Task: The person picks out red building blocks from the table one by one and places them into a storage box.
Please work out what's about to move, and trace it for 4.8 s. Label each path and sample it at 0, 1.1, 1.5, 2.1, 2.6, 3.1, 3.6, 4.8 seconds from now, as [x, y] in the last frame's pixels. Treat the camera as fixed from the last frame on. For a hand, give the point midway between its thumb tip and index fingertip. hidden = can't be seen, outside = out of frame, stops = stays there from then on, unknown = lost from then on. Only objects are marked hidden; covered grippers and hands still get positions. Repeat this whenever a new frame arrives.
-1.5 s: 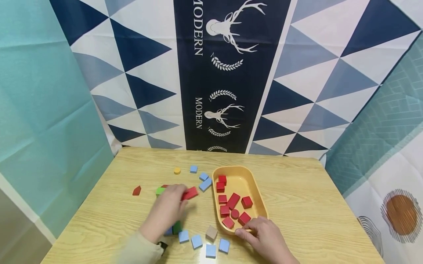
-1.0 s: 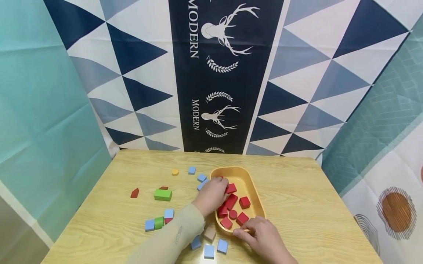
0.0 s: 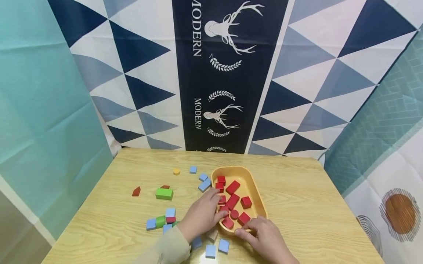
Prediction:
small red cube block: [171, 219] [161, 211] [160, 204] [161, 198] hidden hidden hidden [246, 210]
light blue cube block: [171, 213] [172, 207] [172, 205] [176, 201] stops
small light green block: [161, 221] [149, 220] hidden hidden hidden [150, 220] stops
light blue square block: [151, 224] [139, 223] stops
left hand: [231, 206] [185, 224] [182, 221] [185, 216] [186, 198] [257, 218] [260, 216] [208, 179]

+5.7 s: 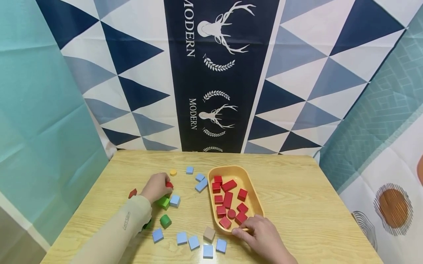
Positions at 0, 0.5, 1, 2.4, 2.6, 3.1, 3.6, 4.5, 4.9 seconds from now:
red wooden block: [169, 186] [220, 186] [237, 197] [238, 202] stops
left hand: [178, 187] [232, 185] [247, 197] [244, 203] [245, 200] [163, 175] [140, 193] [164, 185] [229, 185]

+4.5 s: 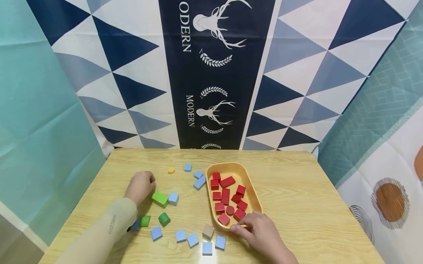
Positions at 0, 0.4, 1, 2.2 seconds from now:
left hand: [163, 183] [228, 183] [240, 193] [203, 170]

